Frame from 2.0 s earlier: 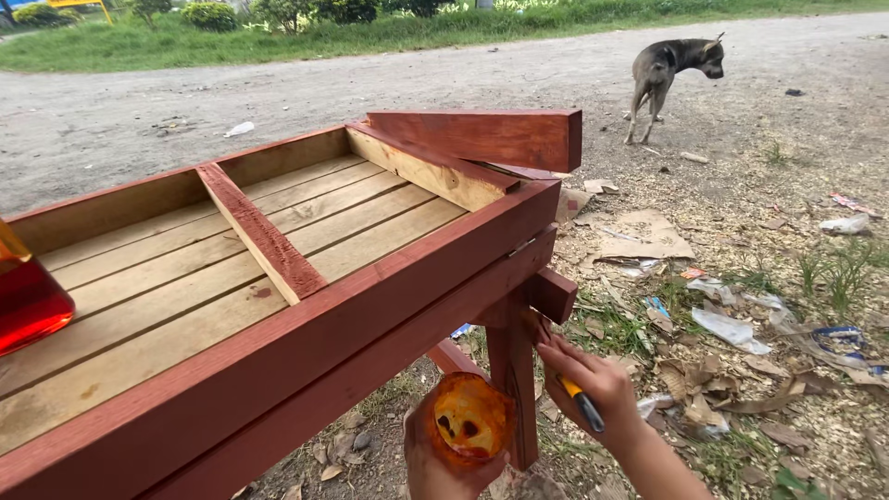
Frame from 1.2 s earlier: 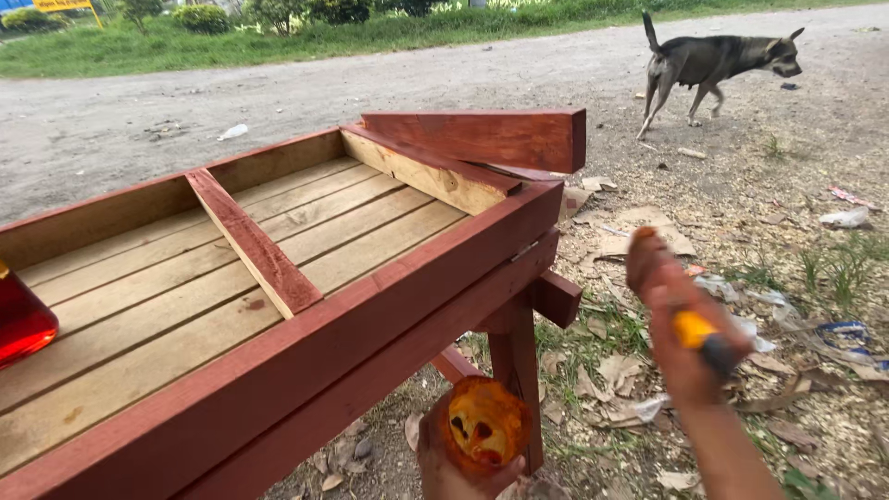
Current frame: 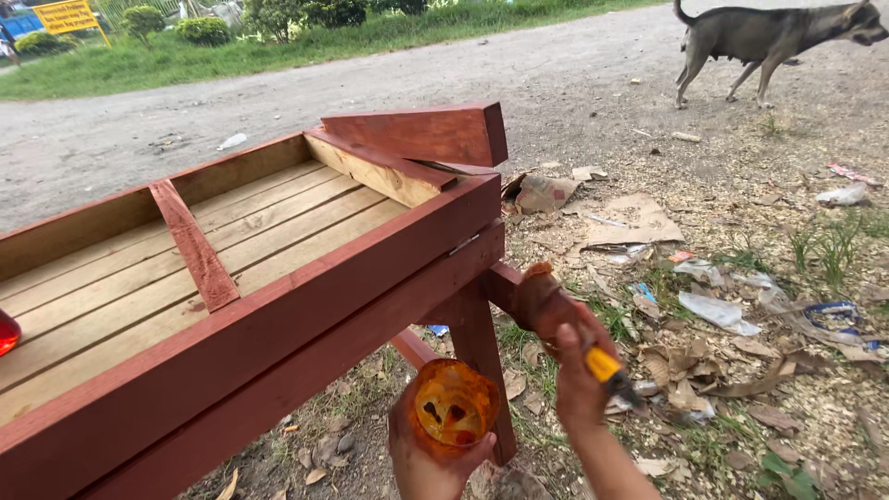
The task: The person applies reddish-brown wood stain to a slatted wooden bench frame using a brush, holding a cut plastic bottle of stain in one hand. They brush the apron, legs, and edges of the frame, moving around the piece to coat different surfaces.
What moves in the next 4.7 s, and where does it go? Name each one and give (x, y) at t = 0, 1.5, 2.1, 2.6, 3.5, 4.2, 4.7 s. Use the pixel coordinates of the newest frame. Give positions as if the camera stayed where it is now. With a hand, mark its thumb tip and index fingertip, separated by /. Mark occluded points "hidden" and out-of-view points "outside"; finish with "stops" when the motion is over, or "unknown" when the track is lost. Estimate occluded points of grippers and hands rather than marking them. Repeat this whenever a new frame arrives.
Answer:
paintbrush with yellow and black handle: (578, 340) (484, 353) (511, 361) (513, 353) (559, 345) (424, 367) (348, 410)
cut plastic bottle cup of stain: (453, 408) (394, 426) (386, 422) (400, 414) (412, 410) (351, 442) (232, 484)
left hand: (490, 440)/(423, 375) (433, 453)/(357, 400) (424, 451)/(354, 398) (434, 446)/(367, 389) (443, 428)/(392, 378) (365, 443)/(304, 414) outside/(174, 456)
right hand: (574, 332)/(583, 313) (464, 346)/(474, 316) (495, 357)/(500, 327) (500, 348)/(512, 322) (536, 333)/(541, 310) (413, 373)/(404, 343) (326, 444)/(288, 415)

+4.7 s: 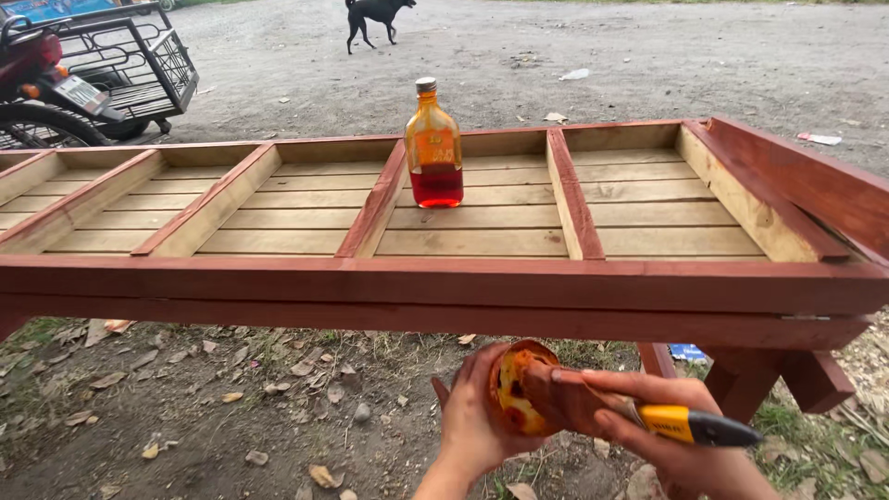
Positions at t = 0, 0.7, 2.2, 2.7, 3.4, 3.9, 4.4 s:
paintbrush with yellow and black handle: (632, 411) (544, 397) (613, 388) (630, 403) (640, 397) (628, 379) (478, 375)
cut plastic bottle cup of stain: (525, 389) (496, 377) (485, 393) (472, 402) (460, 407) (454, 399) (439, 395)
left hand: (544, 434)/(506, 348) (523, 409)/(484, 337) (518, 437)/(469, 368) (512, 439)/(459, 378) (485, 450)/(446, 376) (479, 437)/(429, 368) (463, 432)/(412, 369)
right hand: (602, 419)/(584, 378) (521, 416)/(504, 371) (603, 384)/(590, 363) (630, 394)/(638, 368) (603, 385)/(588, 365) (607, 376)/(572, 360) (494, 381)/(461, 371)

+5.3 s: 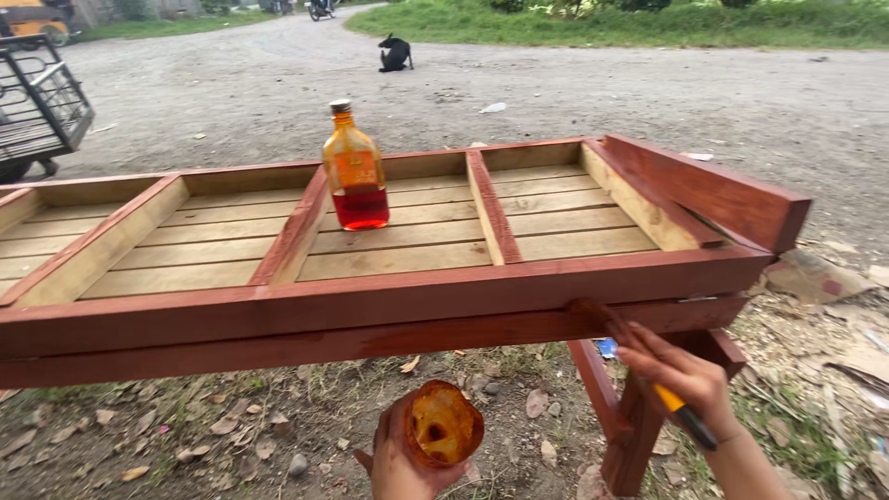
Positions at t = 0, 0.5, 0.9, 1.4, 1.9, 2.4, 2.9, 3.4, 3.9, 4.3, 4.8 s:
paintbrush with yellow and black handle: (646, 372) (545, 407) (739, 386) (740, 410) (743, 409) (745, 416) (789, 412) (800, 407) (803, 392) (803, 404) (629, 422)
cut plastic bottle cup of stain: (442, 425) (421, 427) (504, 421) (538, 416) (516, 409) (510, 411) (528, 403) (522, 407) (521, 404) (516, 401) (432, 415)
left hand: (465, 466)/(416, 386) (457, 459)/(409, 393) (537, 456)/(507, 385) (575, 449)/(541, 377) (557, 438)/(520, 376) (550, 437)/(514, 377) (569, 433)/(521, 366) (564, 436)/(508, 371) (562, 434)/(509, 367) (553, 433)/(500, 366) (472, 434)/(437, 384)
right hand: (632, 367)/(618, 350) (534, 390)/(535, 379) (708, 371)/(713, 354) (729, 389)/(745, 371) (744, 384)/(750, 370) (739, 387)/(749, 373) (768, 386)/(778, 373) (779, 381)/(787, 369) (788, 371)/(801, 359) (782, 379)/(794, 367) (614, 401)/(624, 379)

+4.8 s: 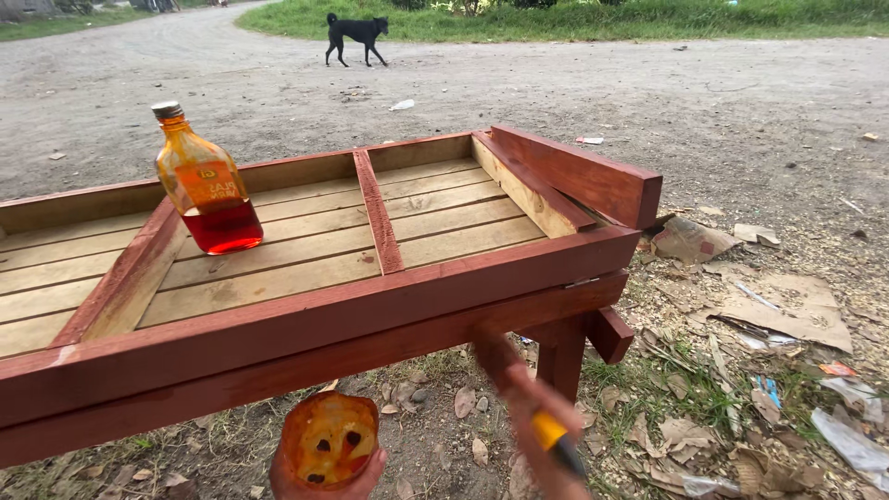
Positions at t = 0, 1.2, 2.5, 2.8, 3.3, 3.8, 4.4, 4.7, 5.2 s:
paintbrush with yellow and black handle: (531, 406) (221, 432) (84, 473) outside (212, 469) (234, 443) outside outside outside
cut plastic bottle cup of stain: (331, 440) outside outside outside outside (169, 484) outside outside outside
left hand: (376, 451)/(335, 405) outside/(228, 473) outside outside (204, 499)/(155, 422) outside/(165, 423) outside/(55, 453) outside/(47, 469) outside/(51, 465)
right hand: (516, 388)/(522, 364) (216, 447)/(172, 432) (84, 477)/(26, 463) outside (214, 458)/(159, 462) (211, 448)/(223, 396) outside/(106, 479) outside outside

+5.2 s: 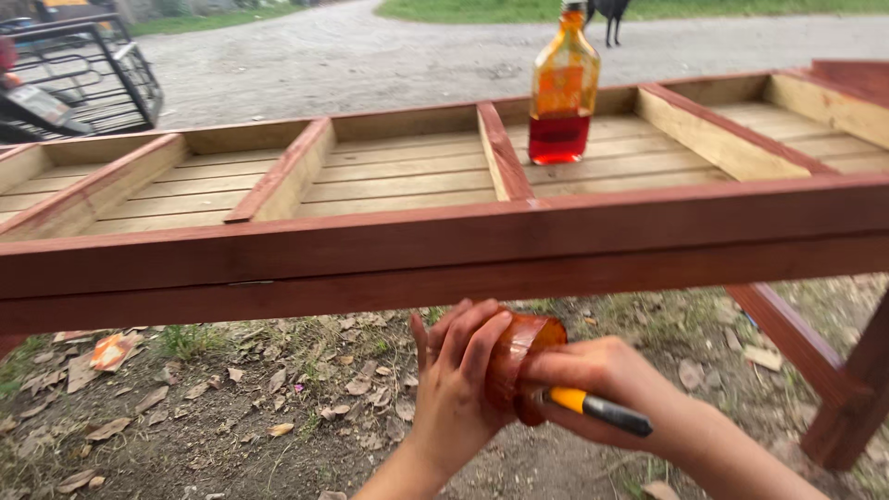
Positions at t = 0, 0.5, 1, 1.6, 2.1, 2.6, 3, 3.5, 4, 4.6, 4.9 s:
paintbrush with yellow and black handle: (558, 394) (516, 347) (408, 328) (427, 351) (690, 350) (607, 327) (875, 340) (605, 340) outside (761, 325) (464, 345)
cut plastic bottle cup of stain: (522, 364) (405, 338) (379, 373) (398, 376) (418, 371) (494, 380) (520, 380) (535, 394) (682, 376) (525, 400) (346, 427)
left hand: (534, 395)/(498, 316) (442, 383)/(386, 313) (415, 409)/(356, 350) (430, 415)/(367, 353) (450, 417)/(391, 345) (520, 429)/(462, 344) (551, 429)/(495, 344) (565, 430)/(529, 355) (707, 435)/(654, 332) (533, 424)/(495, 353) (361, 462)/(313, 386)
right hand: (543, 407)/(521, 386) (508, 350)/(466, 337) (420, 333)/(375, 323) (441, 353)/(402, 343) (672, 347)/(630, 329) (597, 333)/(575, 315) (831, 332)/(820, 308) (601, 353)/(582, 331) outside (743, 319)/(771, 293) (454, 339)/(443, 312)

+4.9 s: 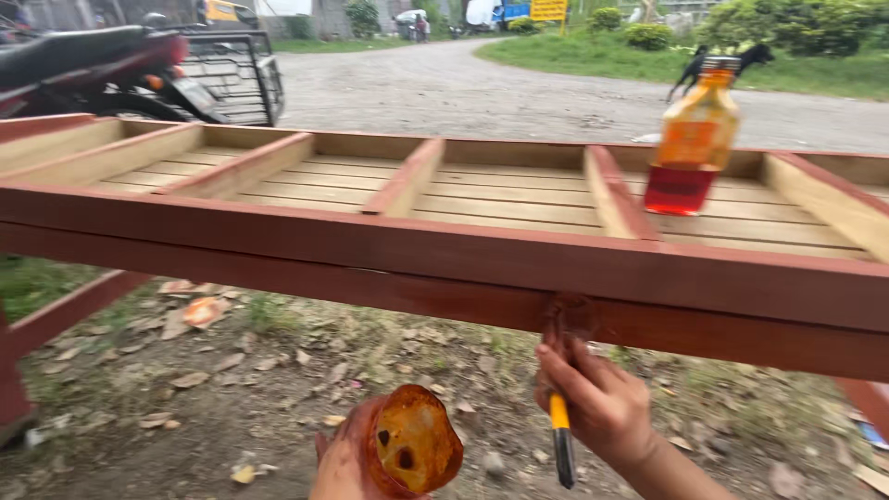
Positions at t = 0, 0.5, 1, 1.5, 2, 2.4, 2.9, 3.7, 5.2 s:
paintbrush with yellow and black handle: (558, 389) (338, 325) (512, 376) (422, 345) (335, 329) (585, 373) (384, 347) (461, 377) (216, 300)
cut plastic bottle cup of stain: (413, 442) (303, 413) (370, 401) (373, 384) (344, 389) (353, 386) (328, 395) (335, 390) (260, 372)
left hand: (423, 482)/(389, 392) (315, 453)/(289, 380) (381, 442)/(363, 366) (393, 428)/(353, 353) (365, 434)/(321, 355) (374, 427)/(336, 355) (349, 430)/(303, 364) (361, 432)/(310, 362) (291, 403)/(229, 353)
right hand: (546, 380)/(544, 350) (336, 332)/(324, 291) (482, 360)/(482, 331) (428, 357)/(397, 338) (353, 332)/(323, 317) (580, 385)/(536, 355) (397, 361)/(363, 344) (473, 386)/(436, 368) (238, 309)/(205, 293)

